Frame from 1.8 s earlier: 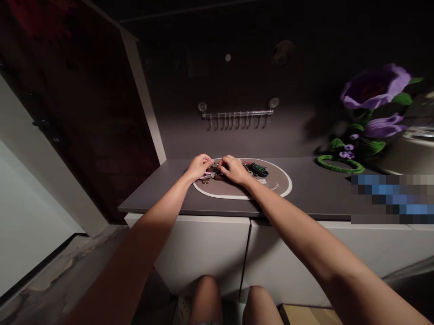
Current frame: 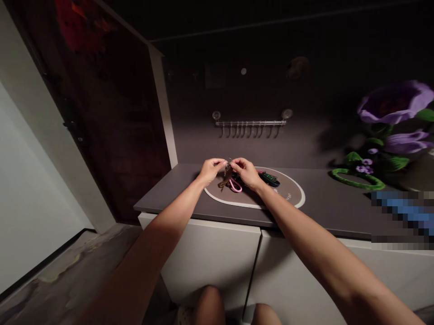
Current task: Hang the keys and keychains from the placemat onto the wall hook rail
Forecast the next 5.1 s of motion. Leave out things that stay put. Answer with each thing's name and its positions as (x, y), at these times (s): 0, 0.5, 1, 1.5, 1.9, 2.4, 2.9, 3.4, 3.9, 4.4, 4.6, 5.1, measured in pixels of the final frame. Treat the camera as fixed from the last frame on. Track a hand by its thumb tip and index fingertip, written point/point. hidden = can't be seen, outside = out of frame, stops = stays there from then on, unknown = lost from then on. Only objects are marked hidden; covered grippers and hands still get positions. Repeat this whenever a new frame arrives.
keys with tan leather strap: (226, 176) (229, 160) (222, 142) (223, 146) stops
keys with pink loop strap: (235, 185) (235, 185) (235, 185) (235, 185) (235, 185) (235, 185) (234, 184) (227, 178) (226, 178) (229, 176) (230, 174) (232, 174)
left hand: (227, 162)/(228, 162) (217, 158)/(220, 159) (213, 158)/(215, 160) (214, 160)/(216, 162) (218, 162)/(220, 164) (225, 173)/(228, 174) (227, 177)/(228, 179) (225, 167)/(226, 169) (224, 165)/(226, 165) (223, 161)/(225, 163) (219, 159)/(221, 161) (223, 158)/(221, 160)
right hand: (230, 164)/(231, 165) (230, 147)/(232, 150) (226, 133)/(225, 134) (226, 136)/(225, 138) (228, 144)/(227, 143) (235, 169)/(233, 171) (234, 173)/(232, 176) (233, 170)/(230, 171) (226, 170)/(227, 167) (229, 171)/(225, 167) (228, 169)/(224, 167) (230, 165)/(227, 162)

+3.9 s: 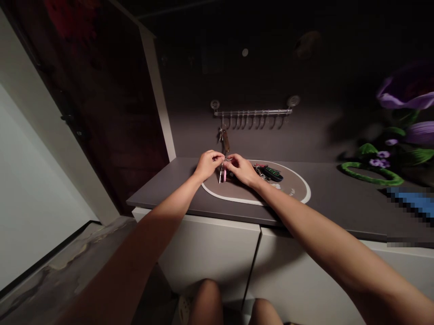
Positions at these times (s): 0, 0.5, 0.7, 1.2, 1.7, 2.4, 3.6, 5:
keys with pink loop strap: (224, 172) (228, 170) (228, 167) (231, 167) (230, 168) (236, 150) (232, 140) (235, 138)
left hand: (223, 158)/(225, 158) (221, 153)/(223, 156) (218, 152)/(220, 153) (221, 151)/(219, 152) (225, 153)/(223, 154) (220, 154)/(222, 157) (220, 157)/(223, 159) (232, 164)/(235, 166)
right hand: (225, 163)/(226, 159) (228, 164)/(224, 160) (227, 162)/(223, 160) (228, 158)/(226, 155) (228, 156)/(229, 158) (235, 134)/(237, 139) (234, 127)/(233, 129) (242, 168)/(238, 168)

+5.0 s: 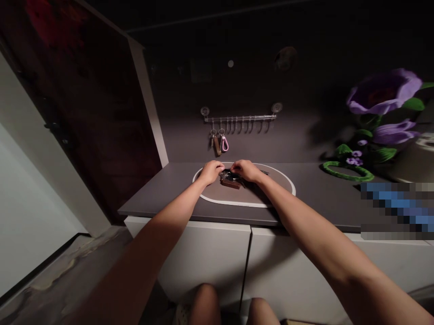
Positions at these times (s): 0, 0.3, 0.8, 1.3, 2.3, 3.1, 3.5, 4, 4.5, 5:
keys with dark brown leather strap: (230, 181) (230, 181) (230, 179) (230, 178) (228, 176) (223, 171) (224, 171) (232, 155) (230, 143) (228, 143)
left hand: (223, 167)/(226, 170) (223, 168)/(225, 169) (225, 166)/(227, 169) (226, 165)/(229, 167) (223, 161)/(224, 163) (222, 155)/(220, 156) (224, 156)/(223, 156) (217, 155)/(219, 158) stops
right hand: (233, 171)/(230, 172) (231, 172)/(229, 173) (231, 167)/(230, 168) (230, 163)/(230, 165) (231, 157)/(231, 157) (227, 157)/(226, 158) (227, 156)/(228, 157) (235, 140)/(237, 143) (231, 125)/(231, 131) (231, 130)/(230, 133)

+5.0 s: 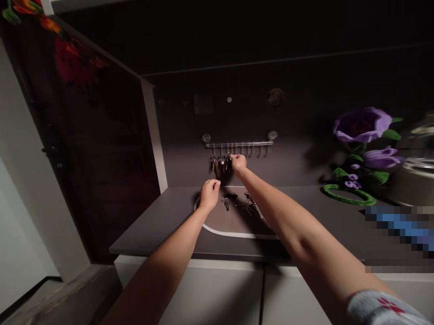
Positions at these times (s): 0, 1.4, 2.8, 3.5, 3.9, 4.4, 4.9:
small silver key on ring: (227, 203) (227, 203) (227, 196) (229, 192) (237, 179) (233, 162) (234, 163)
left hand: (218, 182)/(221, 184) (226, 196)/(225, 199) (226, 189)/(226, 191) (227, 187)/(227, 186) (224, 188)/(226, 191) stops
right hand: (231, 155)/(229, 158) (231, 198)/(229, 199) (229, 194)/(230, 194) (231, 188)/(232, 189) (237, 172)/(239, 173) (237, 155)/(236, 156) (236, 158)/(234, 158)

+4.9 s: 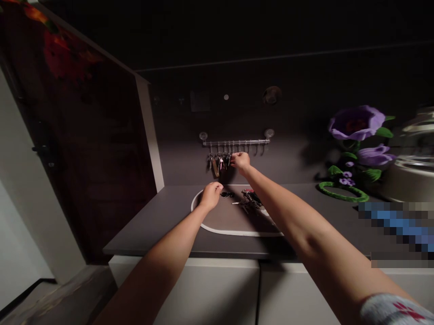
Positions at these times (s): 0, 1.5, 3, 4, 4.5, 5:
black-headed key on ring: hidden hidden (228, 193) (237, 158) stops
left hand: (221, 186)/(224, 190) (229, 197)/(229, 199) (224, 187)/(225, 189) stops
right hand: (233, 156)/(231, 156) (236, 193)/(232, 193) (229, 189)/(229, 190) (238, 154)/(237, 157) (235, 151)/(235, 154) (236, 155)/(235, 157)

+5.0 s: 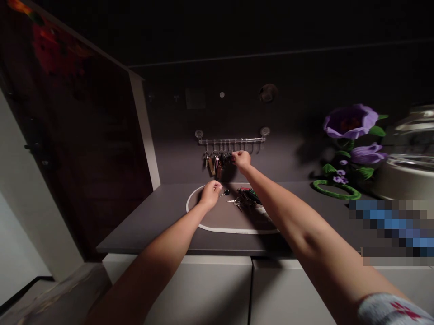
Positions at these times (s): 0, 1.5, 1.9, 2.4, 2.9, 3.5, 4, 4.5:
small black key on ring: (227, 192) hidden (225, 193) (228, 190) (228, 188) (230, 184) (236, 167) hidden
left hand: (220, 186)/(221, 187) (227, 192)/(226, 193) (228, 189)/(227, 190) (229, 184)/(227, 184) (229, 181)/(228, 182) (231, 180)/(229, 178) (229, 179)/(228, 179) (229, 183)/(230, 184)
right hand: (232, 153)/(231, 155) (236, 190)/(233, 190) (236, 191)/(232, 191) (232, 184)/(229, 185) (231, 183)/(230, 185) (232, 179)/(233, 181) (236, 162)/(239, 165) unknown

